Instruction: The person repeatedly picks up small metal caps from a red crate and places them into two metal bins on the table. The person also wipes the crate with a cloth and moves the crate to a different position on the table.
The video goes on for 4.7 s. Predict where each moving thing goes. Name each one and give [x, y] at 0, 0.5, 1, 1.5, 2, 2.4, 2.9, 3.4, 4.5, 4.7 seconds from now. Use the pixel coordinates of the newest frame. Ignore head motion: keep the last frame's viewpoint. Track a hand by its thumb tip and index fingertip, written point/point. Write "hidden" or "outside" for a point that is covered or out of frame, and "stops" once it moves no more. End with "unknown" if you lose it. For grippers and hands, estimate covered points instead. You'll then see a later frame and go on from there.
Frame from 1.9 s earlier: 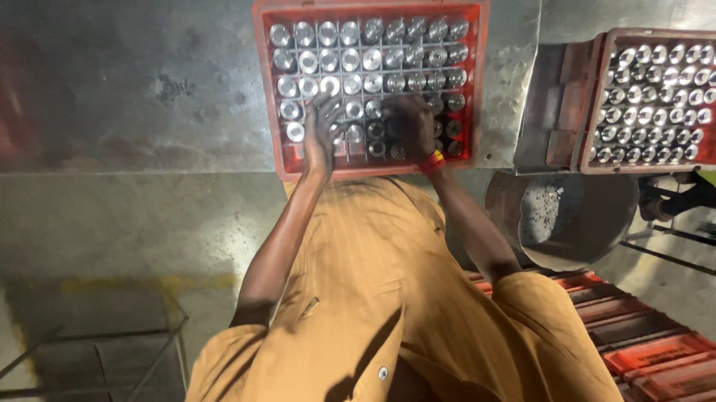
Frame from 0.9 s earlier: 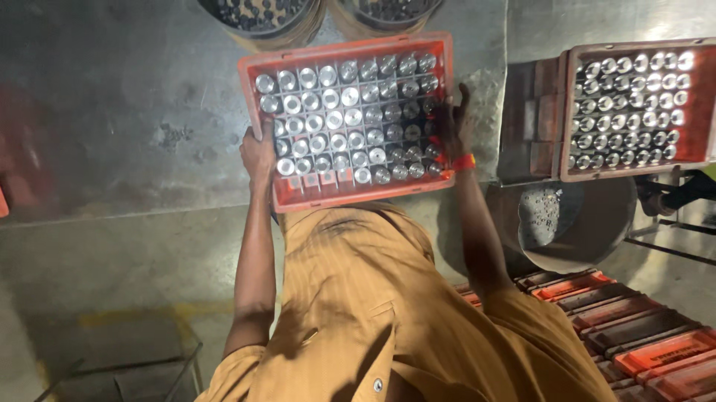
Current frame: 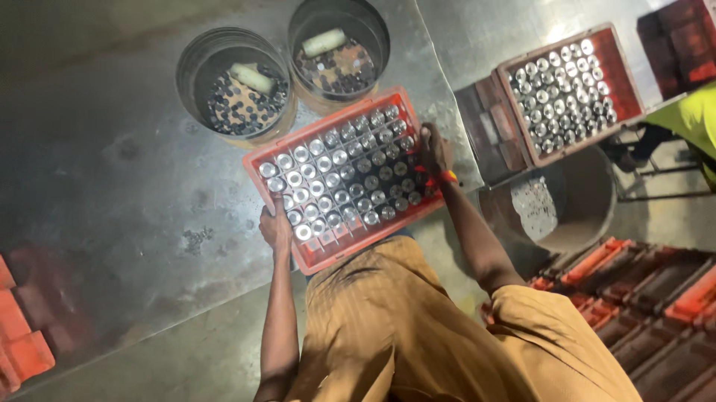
handful of small dark caps: hidden hidden [309, 191] [287, 207] [265, 223] [276, 218] [284, 224] [291, 216] [329, 208] [330, 210]
left hand: [277, 193]/[275, 204] [270, 195]/[259, 207] [315, 182]/[298, 180] [276, 198]/[260, 206] [271, 208]/[261, 211] [282, 206]/[281, 206] [290, 214]/[291, 211] [298, 204]/[297, 202] [313, 201]/[322, 193] [313, 206]/[325, 199]
right hand: [423, 123]/[421, 121] [424, 138]/[418, 133] [401, 136]/[409, 118] [415, 122]/[409, 115] [433, 109]/[435, 104] [314, 69]/[308, 56] [318, 96]/[315, 92] [310, 60]/[313, 52] [359, 165]/[359, 160] [352, 170]/[350, 165]

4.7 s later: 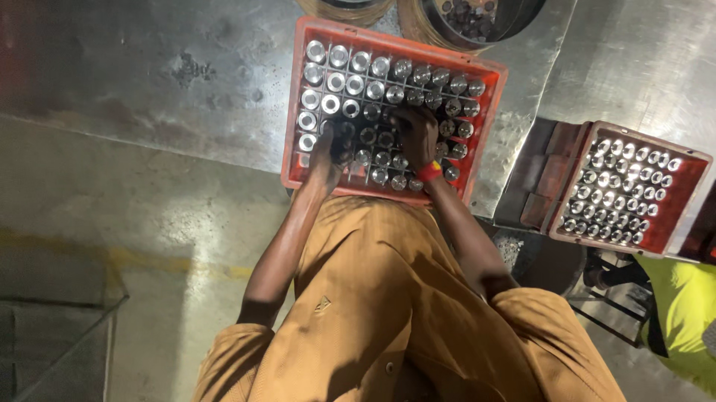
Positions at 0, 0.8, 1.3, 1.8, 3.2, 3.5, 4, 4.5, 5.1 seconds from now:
handful of small dark caps: [343, 141] [353, 137] [363, 124] [353, 127] [369, 169] [392, 168] [374, 173] [404, 183] [395, 184]
left hand: [329, 125]/[346, 127] [347, 120]/[358, 120] [366, 104]/[370, 99] [345, 105]/[358, 107] [370, 149]/[371, 152] [396, 155]/[394, 153] [378, 153]/[383, 155] [413, 169]/[421, 162] [397, 159]/[405, 164]
right hand: [392, 118]/[394, 112] [397, 95]/[400, 90] [392, 84]/[396, 75] [405, 67]/[404, 61] [392, 182]/[393, 179] [404, 174]/[405, 167] [411, 184]/[411, 180] [428, 184]/[429, 176] [433, 179]/[433, 172]

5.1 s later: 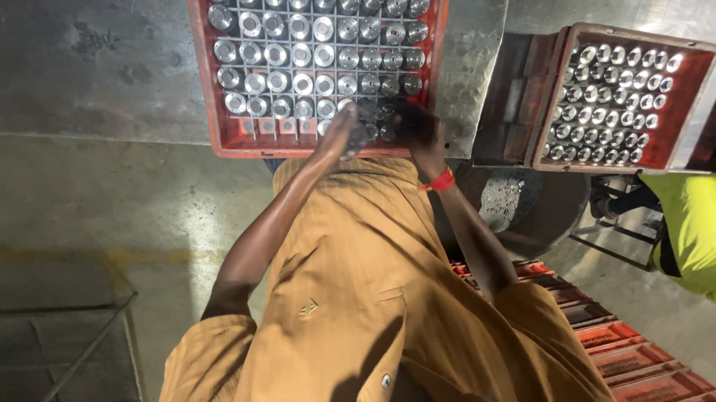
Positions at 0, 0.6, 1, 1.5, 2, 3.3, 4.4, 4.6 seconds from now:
handful of small dark caps: [356, 135] [352, 130] [343, 130] [325, 129] [298, 116] [312, 126] [347, 131] [334, 125]
left hand: [351, 106]/[365, 112] [348, 107]/[363, 107] [342, 105]/[353, 109] [325, 106]/[336, 105] [292, 94]/[306, 95] [305, 102]/[319, 104] [351, 107]/[356, 112] [338, 103]/[346, 110]
right hand: [395, 123]/[394, 115] [417, 141]/[413, 134] [412, 130]/[410, 116] [381, 129]/[382, 107] [340, 112]/[342, 104] [364, 122]/[365, 112] [385, 119]/[398, 104] [405, 123]/[406, 107]

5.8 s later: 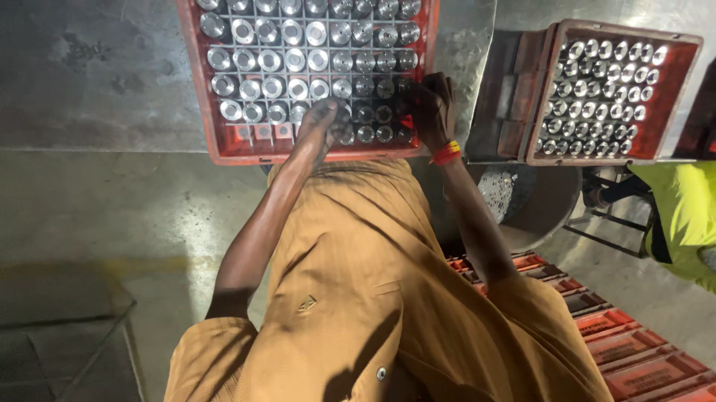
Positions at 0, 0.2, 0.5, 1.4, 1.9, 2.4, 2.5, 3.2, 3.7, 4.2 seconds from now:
handful of small dark caps: [338, 123] [333, 128] [332, 132] [330, 128] [328, 134] [291, 122] [285, 122] [291, 119] [338, 95] [347, 122]
left hand: [334, 104]/[345, 102] [335, 106]/[346, 104] [339, 118]/[342, 118] [339, 113]/[340, 119] [329, 116]/[336, 113] [287, 103]/[293, 99] [282, 102]/[288, 99] [291, 100]/[297, 95] [316, 81]/[337, 75] [342, 86]/[363, 84]
right hand: [406, 103]/[406, 96] [407, 101]/[408, 91] [348, 125]/[348, 113] [371, 100]/[372, 89] [366, 85]/[365, 78] outside outside unknown

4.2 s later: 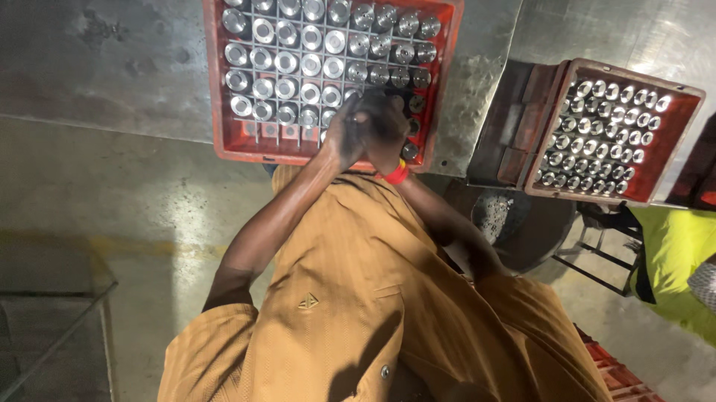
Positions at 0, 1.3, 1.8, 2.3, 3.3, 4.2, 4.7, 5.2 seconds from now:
handful of small dark caps: [354, 131] [347, 125] [346, 123] [356, 124] [335, 117] [352, 122] [340, 129] [357, 130]
left hand: [352, 95]/[374, 96] [333, 89]/[363, 78] [336, 99]/[353, 100] [362, 110]/[373, 98] [336, 97]/[345, 101] [353, 108]/[353, 93] [343, 107]/[351, 107] [363, 114]/[370, 106]
right hand: [363, 114]/[374, 105] [371, 137]/[363, 124] [429, 102]/[430, 100] [382, 127]/[379, 111] [353, 115]/[354, 99] [366, 115]/[364, 107] [402, 72]/[406, 70] [388, 120]/[388, 108]

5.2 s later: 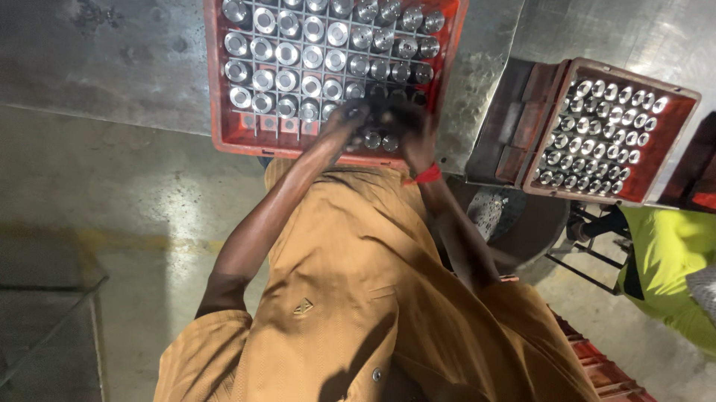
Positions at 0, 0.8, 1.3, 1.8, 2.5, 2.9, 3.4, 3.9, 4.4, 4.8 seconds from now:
handful of small dark caps: [356, 125] [348, 116] [313, 113] [325, 108] [316, 120] [311, 129] [300, 128] [296, 122] [334, 138] [327, 124]
left hand: [362, 109]/[369, 100] [356, 102]/[362, 85] [305, 88]/[319, 88] [333, 91]/[341, 89] [311, 99]/[320, 98] [306, 111]/[313, 104] [294, 108]/[299, 113] [296, 102]/[301, 109] [341, 121]/[342, 122] [322, 106]/[328, 101]
right hand: [388, 115]/[388, 103] [399, 98]/[400, 87] [372, 42]/[376, 37] [357, 91]/[350, 83] [420, 32]/[423, 25] [399, 48]/[382, 52] [414, 37]/[420, 18] outside [360, 128]/[361, 117] [392, 47]/[396, 40]

